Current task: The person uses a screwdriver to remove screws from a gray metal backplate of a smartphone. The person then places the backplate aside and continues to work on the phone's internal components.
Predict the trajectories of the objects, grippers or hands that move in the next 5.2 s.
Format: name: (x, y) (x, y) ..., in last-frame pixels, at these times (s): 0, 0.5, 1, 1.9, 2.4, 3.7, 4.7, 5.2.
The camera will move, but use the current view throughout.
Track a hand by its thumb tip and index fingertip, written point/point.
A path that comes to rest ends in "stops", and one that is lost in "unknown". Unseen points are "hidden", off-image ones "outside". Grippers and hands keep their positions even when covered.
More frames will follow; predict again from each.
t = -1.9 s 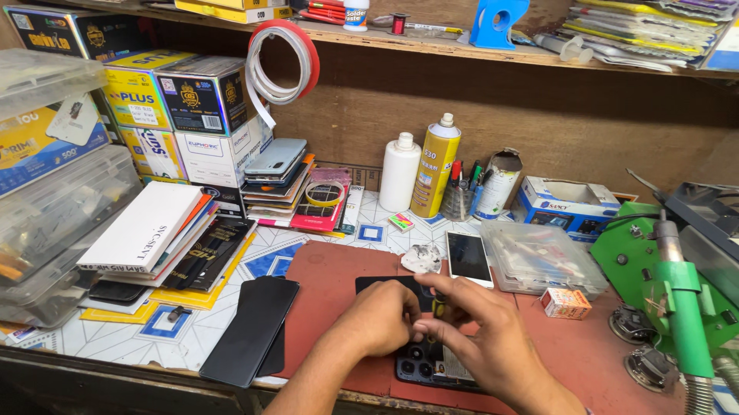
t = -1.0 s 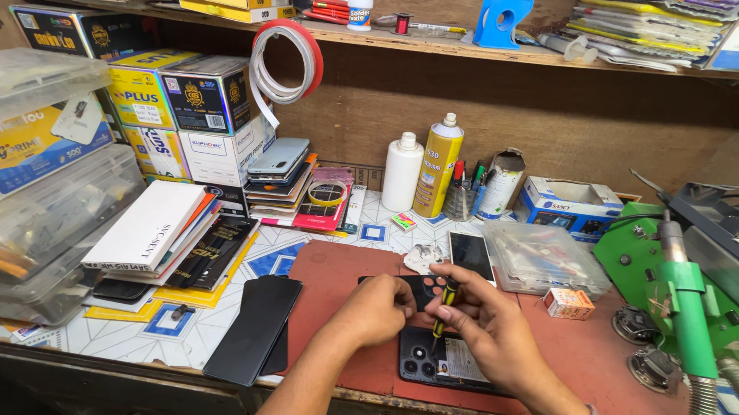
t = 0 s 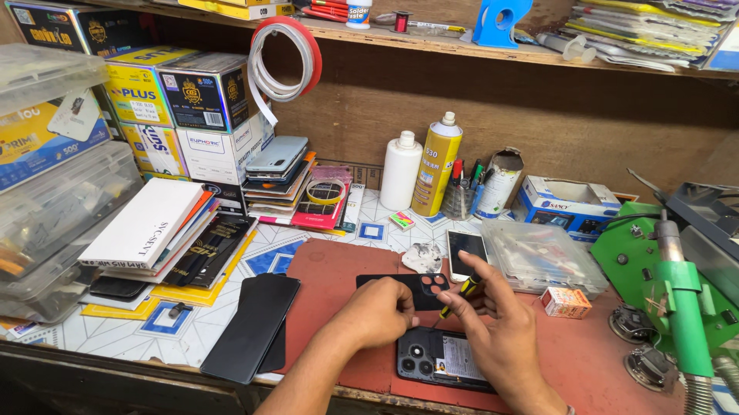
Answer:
yellow and black screwdriver: (457, 297) (440, 296) (444, 294) (448, 288) (452, 293) (447, 291) (449, 298) (433, 303)
left hand: (416, 324)/(404, 321) (414, 322)/(404, 320) (417, 305)/(423, 285) (424, 317)/(428, 281) (412, 311)/(425, 287) (401, 321)/(429, 298) (402, 317)/(428, 297) (412, 317)/(427, 298)
right hand: (446, 297)/(462, 253) (434, 306)/(430, 263) (439, 298)/(437, 258) (436, 301)/(439, 252) (447, 301)/(449, 250) (444, 297)/(446, 247) (441, 299)/(455, 253) (423, 310)/(438, 260)

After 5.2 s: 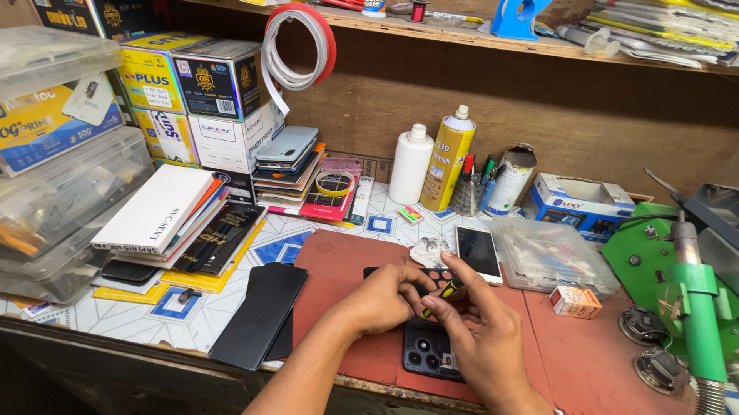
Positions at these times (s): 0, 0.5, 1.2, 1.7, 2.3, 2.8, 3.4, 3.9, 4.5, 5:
yellow and black screwdriver: (440, 297) (427, 297) (425, 286) (438, 277) (416, 268) (427, 268) (435, 268) (431, 271) (426, 274) (436, 273)
left hand: (418, 311)/(433, 293) (418, 309)/(421, 302) (419, 307)/(422, 302) (430, 296)/(431, 278) (409, 276)/(411, 258) (423, 275)/(418, 238) (411, 260)/(396, 226) (405, 254)/(391, 222) (404, 254)/(389, 222) (420, 261)/(404, 227)
right hand: (430, 304)/(446, 255) (422, 307)/(422, 261) (417, 302)/(417, 254) (425, 292)/(426, 239) (410, 282)/(404, 238) (425, 278)/(414, 243) (423, 275)/(421, 244) (422, 276)/(422, 241) (425, 281)/(427, 236) (436, 272)/(433, 237)

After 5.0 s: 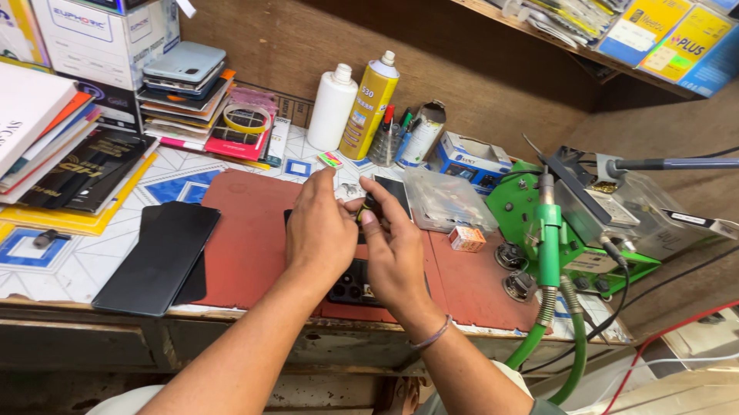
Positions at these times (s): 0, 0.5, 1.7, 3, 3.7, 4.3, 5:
yellow and black screwdriver: (361, 214) hidden (357, 231) (368, 226) (354, 224) (352, 224) (358, 219)
left hand: (343, 205)/(328, 171) (340, 204)/(329, 172) (332, 190)/(344, 211) (315, 186)/(332, 216) (317, 189)/(335, 219) (317, 188)/(337, 222) (343, 246)/(350, 216)
right hand: (362, 213)/(360, 179) (365, 209)/(365, 181) (359, 237)/(351, 195) (369, 231)/(382, 186) (344, 231)/(352, 189) (349, 232)/(349, 190) (354, 231)/(360, 187)

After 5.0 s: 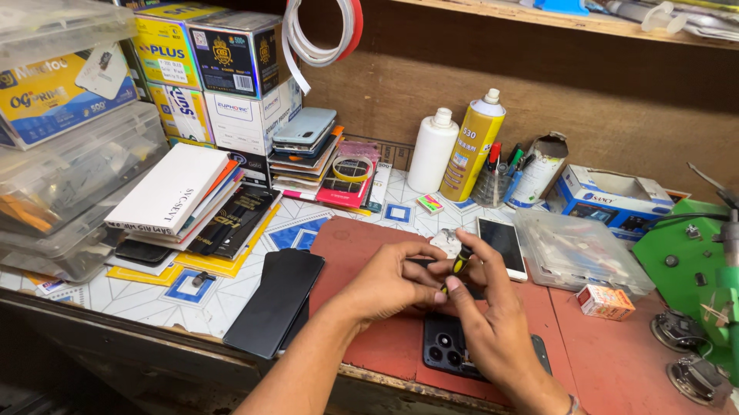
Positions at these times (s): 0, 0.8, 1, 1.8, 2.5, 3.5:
left hand: (439, 297)/(448, 263) (447, 287)/(450, 268) (453, 283)/(450, 274) stops

